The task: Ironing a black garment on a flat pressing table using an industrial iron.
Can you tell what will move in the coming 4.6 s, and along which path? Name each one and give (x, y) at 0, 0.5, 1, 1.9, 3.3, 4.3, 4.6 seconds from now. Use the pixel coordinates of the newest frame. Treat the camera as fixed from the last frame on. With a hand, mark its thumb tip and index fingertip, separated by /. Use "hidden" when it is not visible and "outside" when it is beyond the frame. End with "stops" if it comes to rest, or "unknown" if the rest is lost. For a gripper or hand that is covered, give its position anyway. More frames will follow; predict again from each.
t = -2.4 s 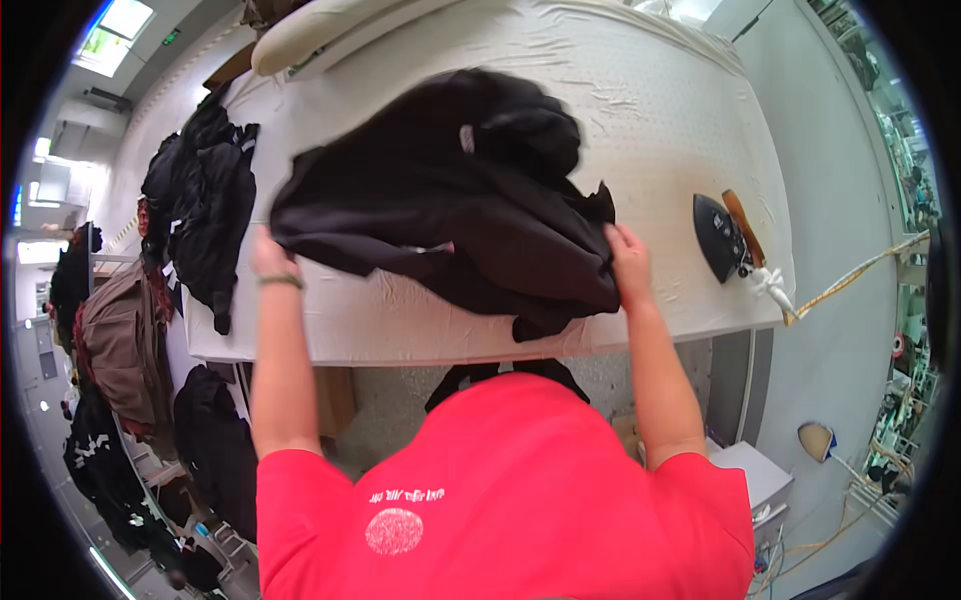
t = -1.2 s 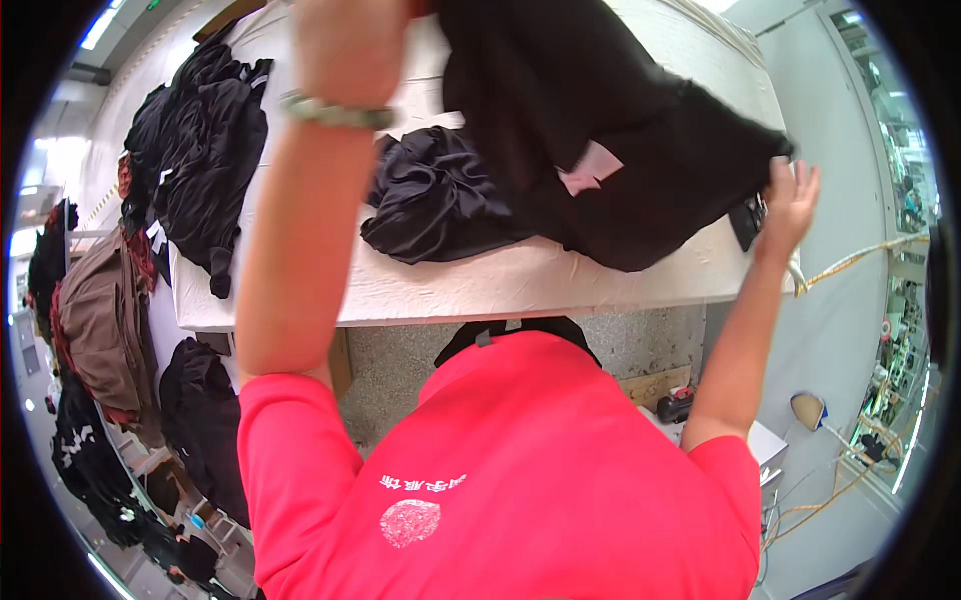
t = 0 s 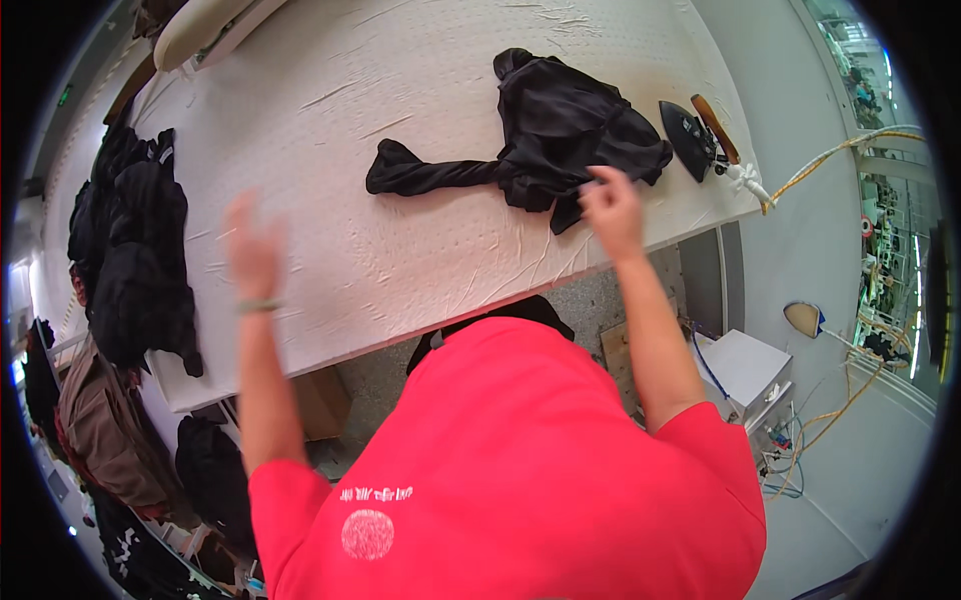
black long-sleeved garment: (559, 135) (539, 83) (405, 153) (400, 200) (448, 196) (398, 154) (396, 156)
left hand: (279, 217)/(253, 189) (105, 62)/(104, 60) (54, 305)/(60, 322) (438, 304)/(432, 302) (260, 351)/(266, 317) (265, 267)/(276, 264) (312, 249)/(312, 251)
right hand: (587, 188)/(594, 169) (809, 107)/(787, 80) (820, 162)/(807, 151) (679, 181)/(693, 164) (707, 181)/(706, 169) (658, 190)/(656, 180) (644, 163)/(646, 153)

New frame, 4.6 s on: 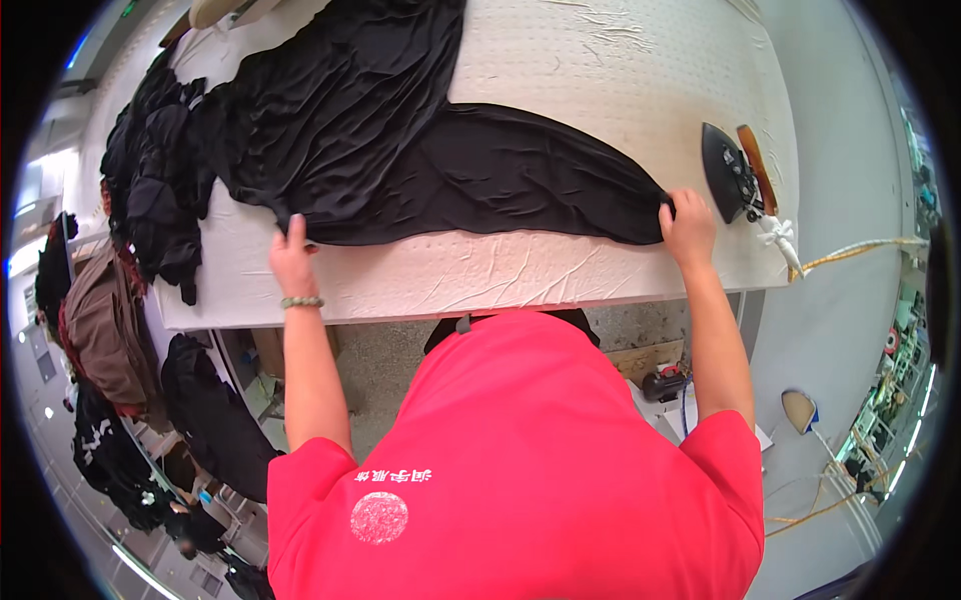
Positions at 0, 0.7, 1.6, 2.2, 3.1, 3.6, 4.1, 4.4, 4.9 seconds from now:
black long-sleeved garment: (393, 142) (395, 143) (421, 143) (425, 144) (379, 146) (382, 143) (374, 140) (382, 161) (392, 177)
left hand: (302, 217)/(304, 218) (241, 209)/(253, 198) (352, 184)/(342, 170) (592, 270)/(585, 265) (306, 231)/(286, 242) (203, 158)/(214, 160) (245, 185)/(241, 197) (284, 228)/(291, 239) (292, 277)/(293, 274)
right hand: (665, 202)/(671, 191) (663, 221)/(676, 215) (653, 252)/(655, 255) (620, 272)/(612, 260) (670, 239)/(661, 223) (668, 206)/(666, 198) (676, 188)/(686, 159) (664, 216)/(665, 206) (684, 248)/(679, 236)

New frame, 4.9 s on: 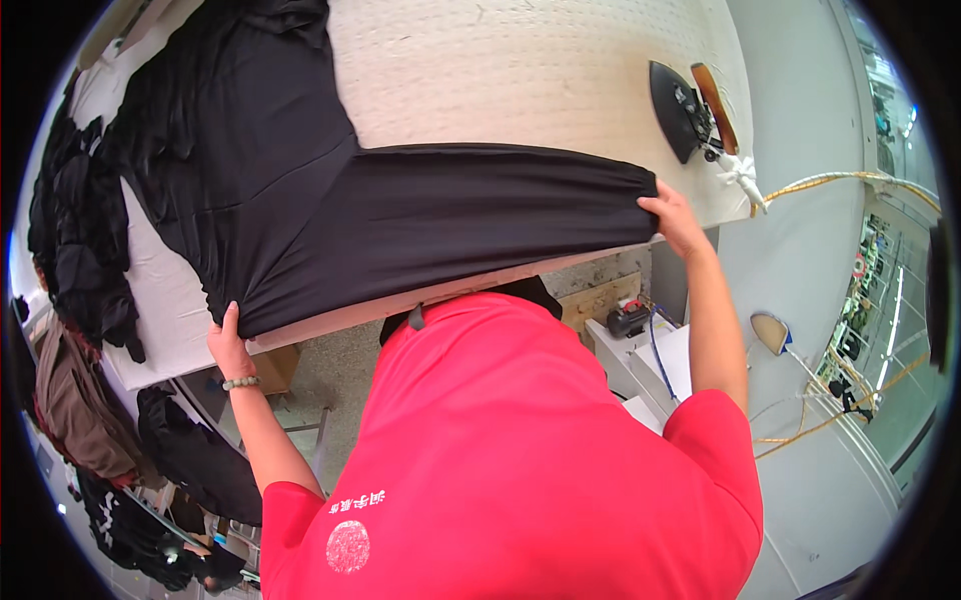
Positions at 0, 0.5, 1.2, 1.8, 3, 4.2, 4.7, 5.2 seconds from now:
black long-sleeved garment: (308, 172) (295, 149) (309, 122) (307, 122) (291, 141) (368, 205) (353, 221) (359, 208)
steam iron with wooden handle: (685, 111) (685, 111) (685, 111) (685, 111) (685, 111) (656, 99) (585, 115) (591, 116)
left hand: (230, 305)/(230, 301) (358, 148)/(371, 128) (361, 161)/(359, 150) (354, 157)/(344, 149) (366, 118)/(362, 108) (628, 179)/(624, 157) (633, 182)/(630, 163) (332, 147)/(327, 145)
right hand: (642, 194)/(635, 182) (631, 154)/(636, 150) (622, 193)/(623, 184) (627, 189)/(633, 185) (633, 143)/(640, 145) (671, 89)/(677, 76) (608, 106)/(582, 80) (613, 115)/(596, 86)

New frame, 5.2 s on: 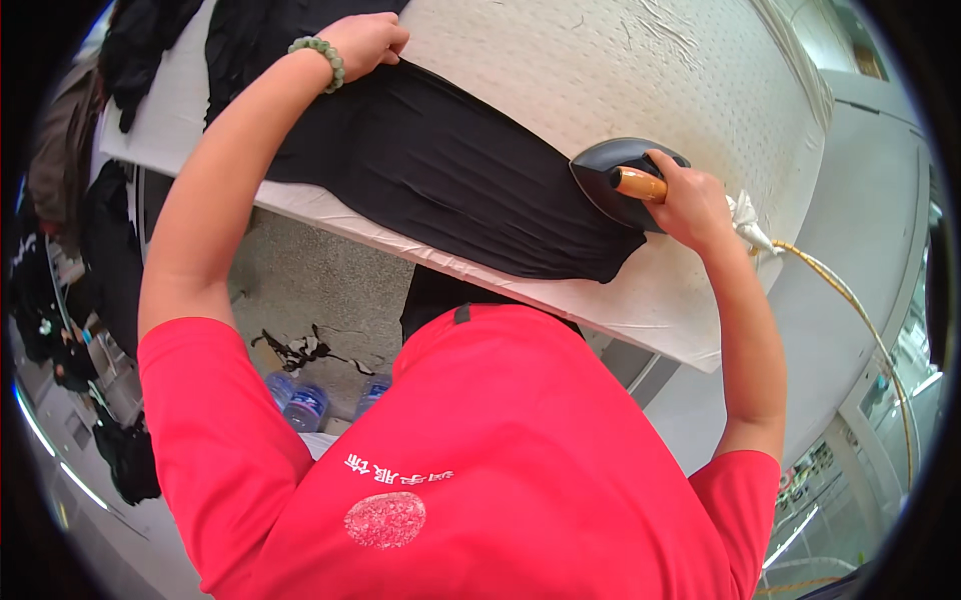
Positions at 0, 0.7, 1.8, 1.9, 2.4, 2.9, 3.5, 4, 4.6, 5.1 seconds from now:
black long-sleeved garment: (368, 120) (384, 104) (377, 90) (374, 84) (377, 61) (368, 73) (392, 86) (404, 99) stops
steam iron with wooden handle: (628, 180) (521, 77) (642, 97) (645, 97) (644, 105) stops
left hand: (386, 54)/(382, 50) (444, 23)/(442, 15) (213, 122)/(225, 120) (210, 123)/(222, 116) (295, 85)/(305, 71) (562, 277)/(597, 224) (528, 103)/(533, 94) (604, 262)/(635, 230) (468, 237)/(470, 205) (542, 198)/(567, 182)
right hand: (648, 191)/(650, 154) (533, 67)/(558, 52) (657, 77)/(674, 75) (671, 78)/(688, 65) (636, 265)/(653, 274) (647, 262)/(648, 262) (662, 255)/(660, 257) (671, 253)/(670, 243) (593, 243)/(593, 215) (676, 250)/(676, 244)

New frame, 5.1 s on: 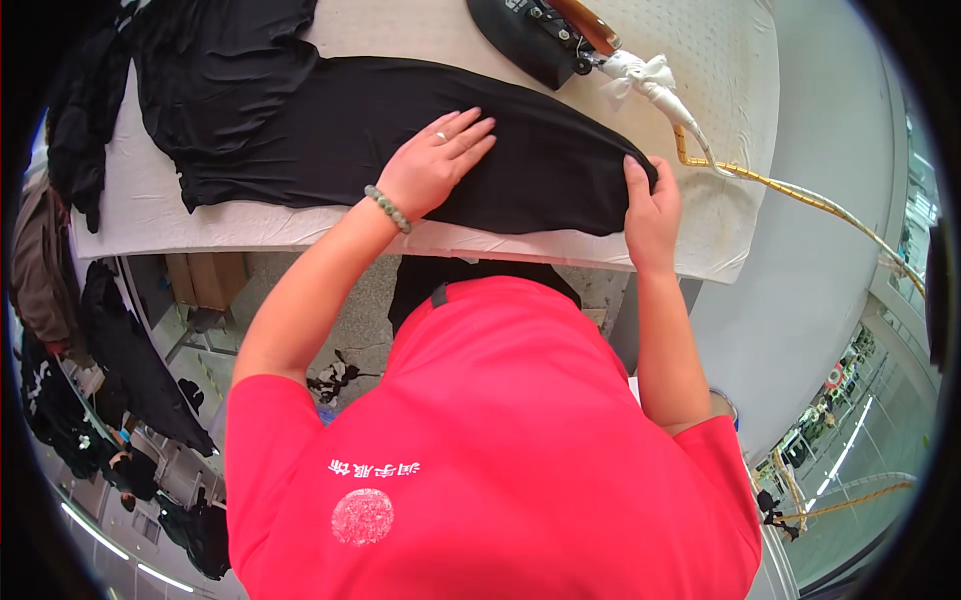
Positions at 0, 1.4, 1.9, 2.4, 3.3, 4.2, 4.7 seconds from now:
black long-sleeved garment: (308, 117) (302, 137) (295, 132) (301, 120) hidden (354, 113) (361, 120)
steam iron with wooden handle: (538, 34) (494, 143) (481, 199) (611, 42) (638, 64) (638, 64) (623, 68)
left hand: (468, 154)/(485, 132) (312, 200)/(315, 224) (305, 208)/(309, 230) (192, 205)/(189, 205) unknown
right hand: (617, 158)/(618, 154) (508, 144)/(528, 120) (502, 220)/(503, 180) (613, 35)/(640, 41) (826, 39)/(809, 33) (670, 213)/(680, 221) (639, 56)/(661, 55)

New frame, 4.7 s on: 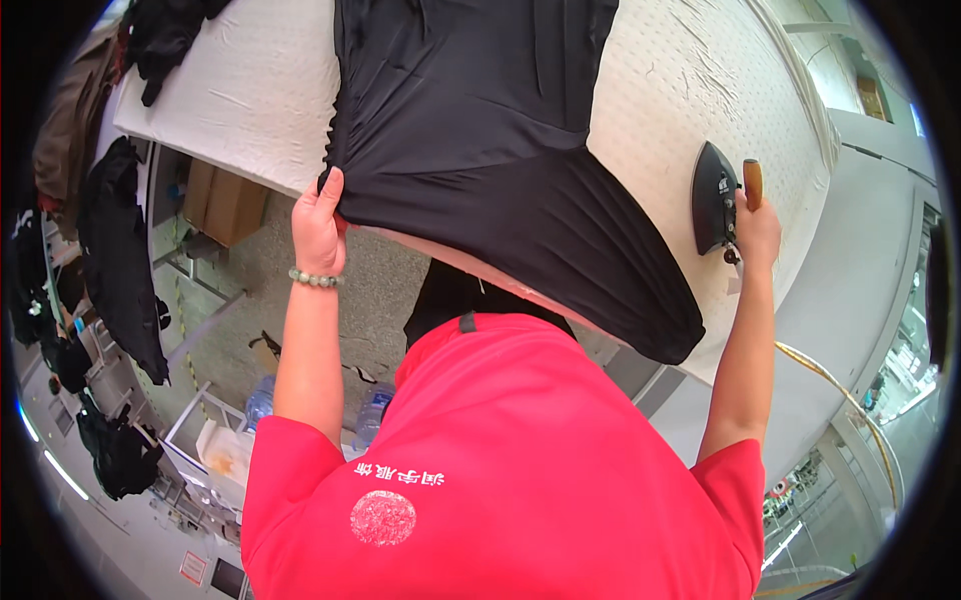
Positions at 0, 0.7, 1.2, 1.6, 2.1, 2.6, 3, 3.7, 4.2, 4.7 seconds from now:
black long-sleeved garment: (488, 135) (478, 123) (475, 120) (485, 129) (478, 123) (469, 112) (455, 83) (418, 54) (392, 42) (388, 51)
steam iron with wooden handle: (722, 198) (476, 172) (412, 199) (631, 185) (679, 182) (465, 93) (492, 94) (379, 74) (291, 84) (329, 58)
left hand: (334, 173)/(350, 169) (340, 182)/(346, 198) (336, 183)/(339, 198) (356, 153)/(339, 154) (349, 153)/(325, 151) (331, 106)/(322, 114) (329, 28)/(320, 35) (228, 56)/(232, 67) (225, 67)/(227, 79) (196, 71)/(203, 80)
right hand: (737, 193)/(750, 196) (503, 192)/(522, 181) (453, 216)/(466, 176) (646, 181)/(667, 165) (688, 170)/(701, 164) (499, 100)/(496, 73) (530, 120)/(528, 71) (409, 101)/(407, 66) (313, 103)/(310, 75) (336, 94)/(343, 57)

